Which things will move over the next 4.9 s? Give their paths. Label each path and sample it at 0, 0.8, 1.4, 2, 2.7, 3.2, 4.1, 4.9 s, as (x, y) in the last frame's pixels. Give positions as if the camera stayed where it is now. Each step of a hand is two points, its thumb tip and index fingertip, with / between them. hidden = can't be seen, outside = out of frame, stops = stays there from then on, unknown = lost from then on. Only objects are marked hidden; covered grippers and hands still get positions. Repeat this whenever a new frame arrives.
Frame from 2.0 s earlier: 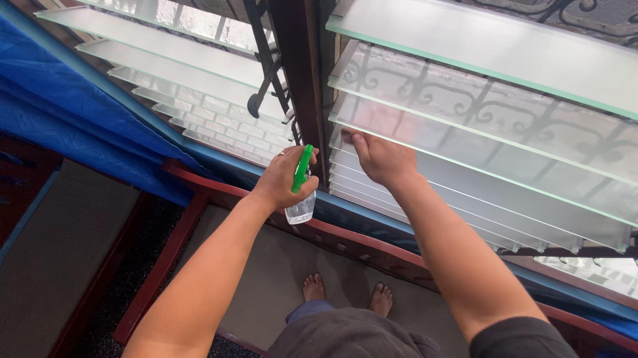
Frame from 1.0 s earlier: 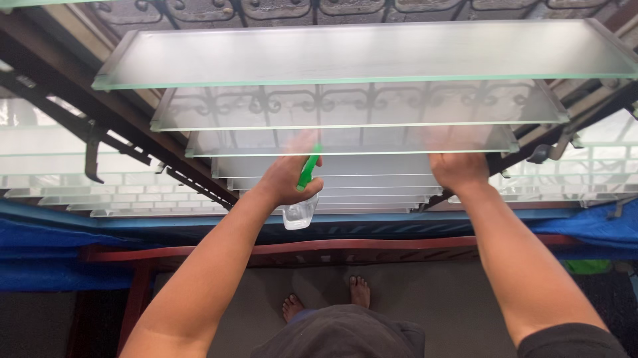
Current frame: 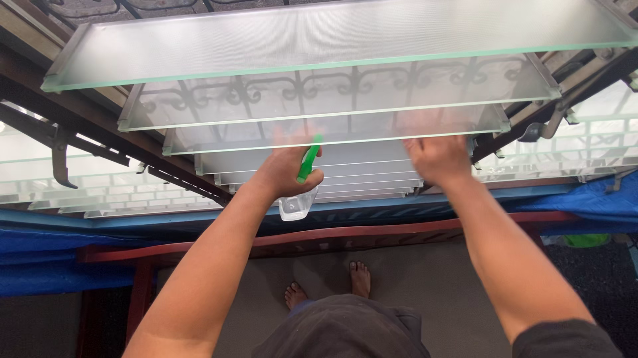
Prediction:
small pinkish-brown cloth: hidden (339, 144) (375, 145) (356, 149) (373, 148) (385, 148) (361, 145) hidden
right hand: (404, 135)/(407, 119) (344, 153)/(346, 129) (381, 153)/(379, 131) (359, 160)/(357, 134) (391, 131)/(394, 115) (389, 154)/(384, 133) (364, 145)/(371, 119) (404, 124)/(405, 115)

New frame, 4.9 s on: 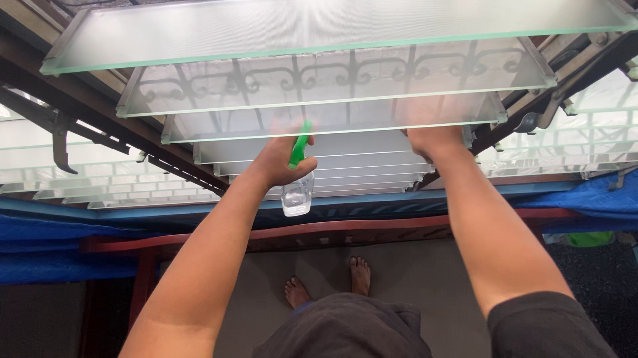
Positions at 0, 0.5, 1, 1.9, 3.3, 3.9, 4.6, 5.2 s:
clear spray bottle with green trigger: (297, 177) (296, 178) (280, 189) (147, 266) (130, 283) (129, 287) (128, 293) (136, 280)
small pinkish-brown cloth: hidden hidden hidden (203, 160) (219, 155) (218, 149) (214, 155) (221, 162)
left hand: (312, 162)/(308, 144) (310, 164)/(306, 145) (291, 172)/(291, 150) (158, 247)/(151, 228) (138, 265)/(135, 244) (138, 269)/(135, 248) (137, 272)/(133, 252) (145, 262)/(139, 242)
right hand: (409, 118)/(410, 110) (410, 114)/(416, 92) (404, 120)/(403, 117) (203, 159)/(202, 143) (210, 139)/(211, 131) (211, 130)/(214, 119) (209, 134)/(207, 126) (218, 151)/(213, 141)

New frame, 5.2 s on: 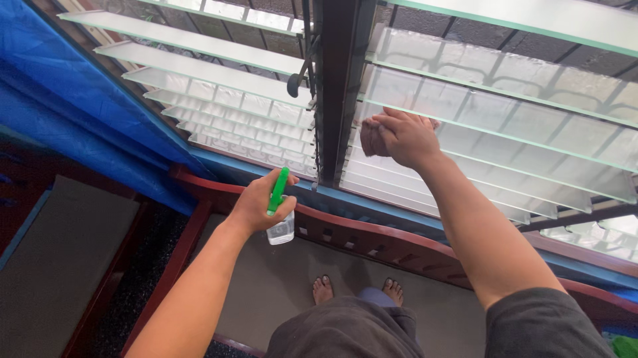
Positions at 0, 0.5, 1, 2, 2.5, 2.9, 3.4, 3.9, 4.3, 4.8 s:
clear spray bottle with green trigger: (279, 212) (304, 206) (320, 200) (409, 186) (399, 188) (401, 200) (389, 186) stops
small pinkish-brown cloth: (375, 138) (360, 138) (391, 146) (512, 178) (486, 170) (429, 148) (482, 173) (463, 166) (456, 168) (453, 168)
left hand: (292, 199)/(291, 181) (321, 195)/(321, 176) (337, 187)/(337, 168) (426, 173)/(431, 137) (412, 175)/(411, 139) (414, 185)/(415, 154) (403, 173)/(398, 137) (403, 167)/(403, 132) stops
right hand: (381, 128)/(374, 118) (363, 123)/(361, 115) (405, 132)/(404, 118) (514, 182)/(533, 156) (483, 180)/(494, 155) (428, 157)/(430, 132) (488, 185)/(487, 160) (463, 176)/(471, 155) (455, 171)/(461, 160) (449, 173)/(464, 168)

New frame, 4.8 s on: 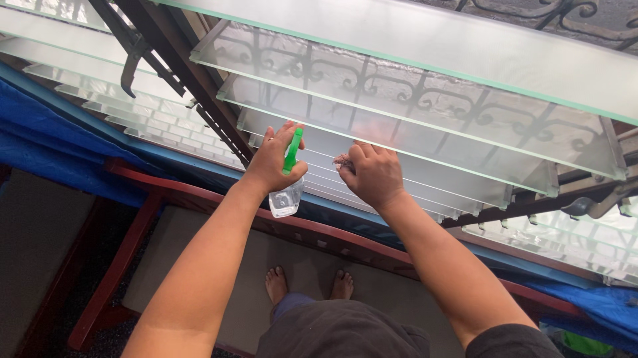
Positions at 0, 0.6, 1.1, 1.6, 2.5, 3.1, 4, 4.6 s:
small pinkish-brown cloth: (345, 163) (355, 168) (354, 168) (345, 164) (415, 178) (421, 180) (424, 181) (416, 180)
left hand: (300, 163)/(303, 128) (298, 162)/(300, 126) (297, 161)/(298, 125) (296, 162)/(297, 126) (297, 161)/(298, 126) (302, 159)/(297, 141) stops
right hand: (342, 168)/(355, 163) (348, 173)/(363, 163) (349, 171)/(362, 165) (342, 170)/(354, 162) (417, 173)/(415, 154) (432, 163)/(442, 156) (428, 166)/(437, 161) (411, 187)/(418, 158)

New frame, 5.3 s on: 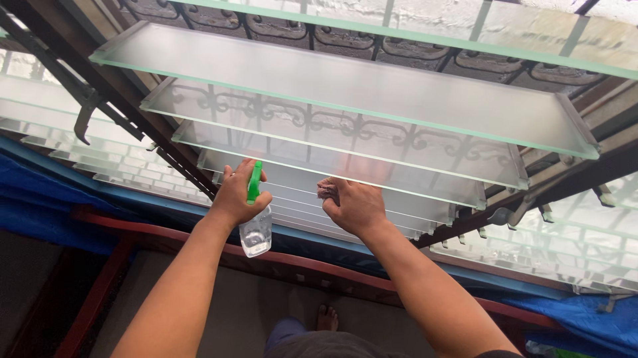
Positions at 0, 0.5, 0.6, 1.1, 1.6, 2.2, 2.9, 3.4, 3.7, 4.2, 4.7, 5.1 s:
small pinkish-brown cloth: (329, 192) (331, 194) (326, 193) (327, 196) (328, 195) (320, 191) (323, 199) (298, 191) (325, 197) (293, 190) (335, 197) (288, 183)
left hand: (265, 193)/(260, 177) (267, 197)/(262, 179) (268, 197)/(264, 178) (262, 200)/(258, 182) (266, 196)/(262, 178) (267, 195)/(262, 180) (265, 197)/(261, 180) (269, 197)/(264, 177) (268, 197)/(264, 177) (265, 199)/(262, 177) (260, 198)/(260, 162) (265, 198)/(263, 158)
right hand: (328, 200)/(327, 182) (333, 205)/(334, 185) (328, 203)/(328, 185) (329, 206)/(333, 186) (331, 195)/(325, 187) (317, 196)/(323, 187) (318, 203)/(331, 196) (293, 196)/(307, 190) (320, 201)/(333, 194) (291, 195)/(301, 187) (334, 201)/(341, 196) (288, 184)/(295, 177)

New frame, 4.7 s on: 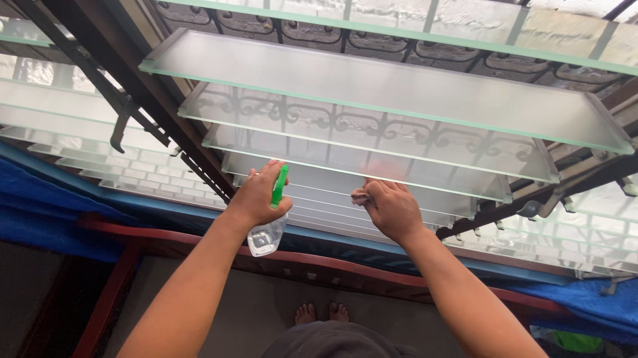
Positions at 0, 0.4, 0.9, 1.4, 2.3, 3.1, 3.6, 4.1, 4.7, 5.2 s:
clear spray bottle with green trigger: (271, 215) (273, 212) (275, 208) (276, 216) (275, 218) (278, 217) (278, 216) (279, 218) (248, 231) (228, 274)
small pinkish-brown cloth: (361, 196) (312, 184) (375, 197) (309, 186) (332, 193) (340, 192) (338, 192) (341, 194) (332, 190) (270, 184)
left hand: (286, 199)/(284, 163) (290, 199)/(286, 159) (291, 194)/(287, 158) (292, 199)/(285, 162) (291, 200)/(283, 166) (293, 199)/(284, 161) (293, 200)/(284, 162) (293, 200)/(285, 162) (255, 217)/(246, 185) (235, 254)/(227, 225)
right hand: (360, 200)/(367, 195) (312, 185)/(319, 178) (373, 197)/(379, 190) (313, 192)/(316, 184) (329, 202)/(338, 190) (333, 201)/(345, 193) (329, 199)/(344, 192) (333, 201)/(347, 194) (327, 201)/(340, 190) (270, 191)/(280, 180)

